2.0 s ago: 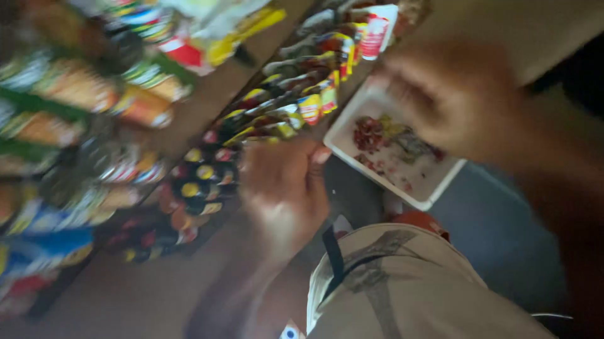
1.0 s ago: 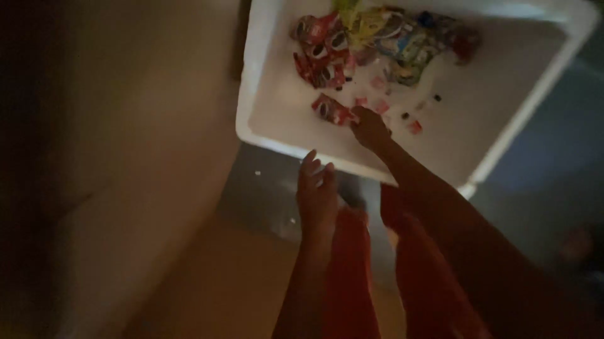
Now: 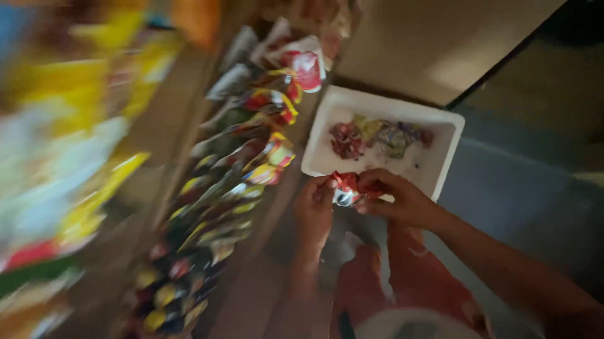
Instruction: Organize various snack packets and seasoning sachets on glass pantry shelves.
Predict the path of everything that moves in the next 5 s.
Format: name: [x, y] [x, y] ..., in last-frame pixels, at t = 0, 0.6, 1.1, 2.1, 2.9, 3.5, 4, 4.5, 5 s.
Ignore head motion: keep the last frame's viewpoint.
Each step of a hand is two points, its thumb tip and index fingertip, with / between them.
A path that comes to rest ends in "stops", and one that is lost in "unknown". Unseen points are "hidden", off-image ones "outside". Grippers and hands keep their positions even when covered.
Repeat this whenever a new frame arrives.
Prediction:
red coffee sachet: [346, 188] [213, 290] outside outside hidden hidden hidden hidden hidden
left hand: [335, 184]/[332, 179] [129, 271]/[155, 274] [72, 338]/[74, 303] outside unknown
right hand: [363, 207]/[359, 188] [292, 291]/[286, 275] [204, 321]/[205, 298] [179, 277]/[170, 216] unknown

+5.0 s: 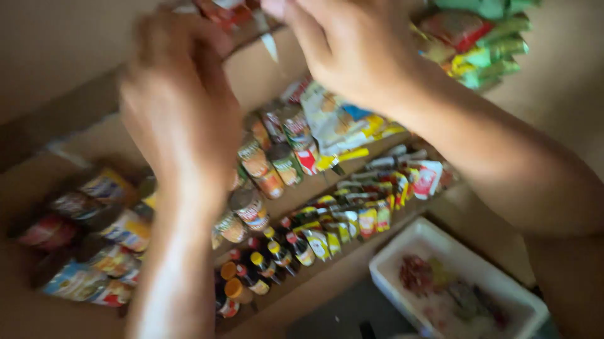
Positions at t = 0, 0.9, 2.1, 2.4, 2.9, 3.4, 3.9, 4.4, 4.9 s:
red coffee sachet: hidden [422, 249] [371, 256] [394, 259] [425, 254] [393, 229] [368, 188] [354, 192] [341, 199]
left hand: [202, 51]/[207, 47] [377, 292]/[379, 289] [362, 270]/[358, 259] [381, 264]/[374, 254] [423, 246]/[421, 233] [373, 203]/[371, 207] [342, 182]/[325, 169] [345, 197]/[337, 197] [335, 192]/[326, 201]
right hand: [290, 6]/[282, 9] [479, 322]/[474, 327] [369, 262]/[372, 261] [403, 264]/[403, 267] [442, 257]/[441, 245] [403, 224]/[407, 215] [375, 208]/[390, 189] [373, 208]/[381, 194] [359, 220]/[363, 203]

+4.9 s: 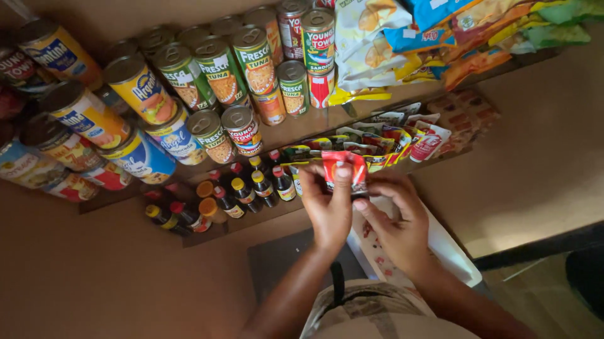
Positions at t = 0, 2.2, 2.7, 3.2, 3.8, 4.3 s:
red coffee sachet: [345, 173] outside hidden hidden hidden hidden
left hand: [342, 169]/[330, 175] outside [336, 95]/[340, 80] [399, 251]/[396, 248] [367, 238]/[363, 231] [353, 237]/[350, 233]
right hand: [361, 203]/[369, 188] outside [411, 63]/[386, 40] [454, 258]/[455, 250] [374, 237]/[374, 235] [363, 222]/[364, 222]

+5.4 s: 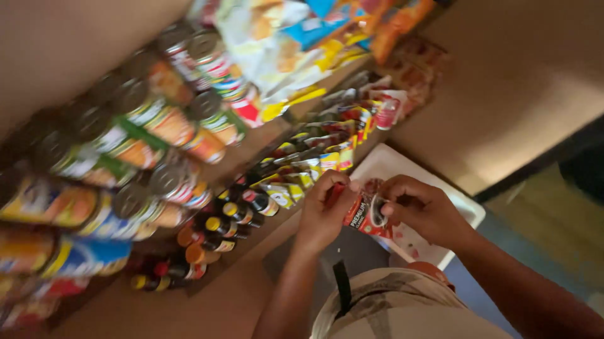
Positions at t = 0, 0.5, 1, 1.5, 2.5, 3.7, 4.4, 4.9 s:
red coffee sachet: [369, 210] [321, 187] [311, 189] [299, 185] [302, 194] outside outside hidden
left hand: [357, 187]/[350, 192] [293, 185]/[292, 177] [306, 209]/[292, 183] [288, 197]/[286, 182] [272, 180]/[281, 178] outside outside outside
right hand: [387, 210]/[390, 205] [347, 213]/[347, 174] [336, 208]/[337, 176] [324, 206]/[328, 179] [336, 209]/[338, 204] outside outside outside

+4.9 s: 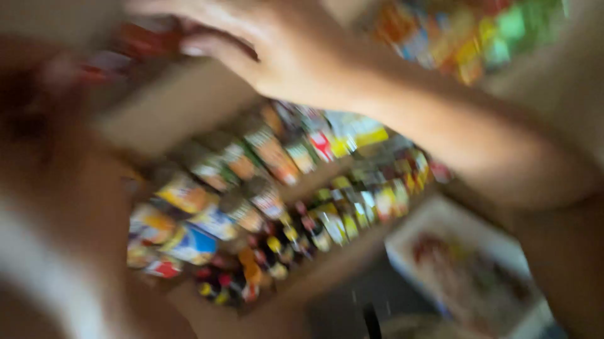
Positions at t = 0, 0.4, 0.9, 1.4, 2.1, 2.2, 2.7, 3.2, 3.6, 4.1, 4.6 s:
red coffee sachet: hidden hidden [397, 262] [378, 263] [444, 247] [439, 229] [388, 197] [371, 159] [356, 184] [387, 148] [402, 163]
left hand: [98, 127]/[93, 107] [384, 262]/[388, 247] [393, 292]/[390, 286] [375, 285]/[374, 283] [425, 228]/[423, 229] [417, 207]/[417, 208] [354, 156]/[353, 155] [381, 134]/[376, 134] [363, 163]/[359, 168] [375, 158]/[353, 158] [385, 149]/[382, 155]
right hand: [219, 68]/[180, 31] [457, 230]/[455, 209] [411, 293]/[412, 289] [372, 281]/[374, 276] [461, 268]/[463, 267] [456, 254]/[469, 243] [422, 225]/[431, 208] [397, 178]/[396, 161] [376, 201]/[371, 193] [402, 180]/[398, 167] [414, 176]/[405, 161]

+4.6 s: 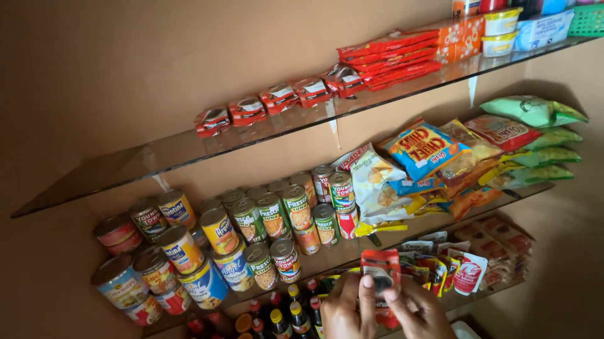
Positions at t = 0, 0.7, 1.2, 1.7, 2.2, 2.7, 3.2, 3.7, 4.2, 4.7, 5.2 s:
red coffee sachet: [381, 282] [372, 267] [275, 130] [179, 103] [181, 108] [164, 120] [157, 125] hidden hidden hidden hidden
left hand: [367, 278]/[365, 280] [355, 256]/[362, 259] [261, 154]/[259, 155] [163, 90]/[148, 91] [161, 91]/[153, 108] [155, 111]/[145, 114] [133, 102]/[123, 105] [396, 314]/[380, 323] outside outside outside
right hand: [392, 292]/[383, 275] [383, 282]/[377, 264] [299, 178]/[296, 158] [222, 103]/[213, 80] [194, 118]/[183, 101] [180, 110]/[187, 104] [199, 98]/[190, 78] [420, 302]/[421, 294] outside outside outside

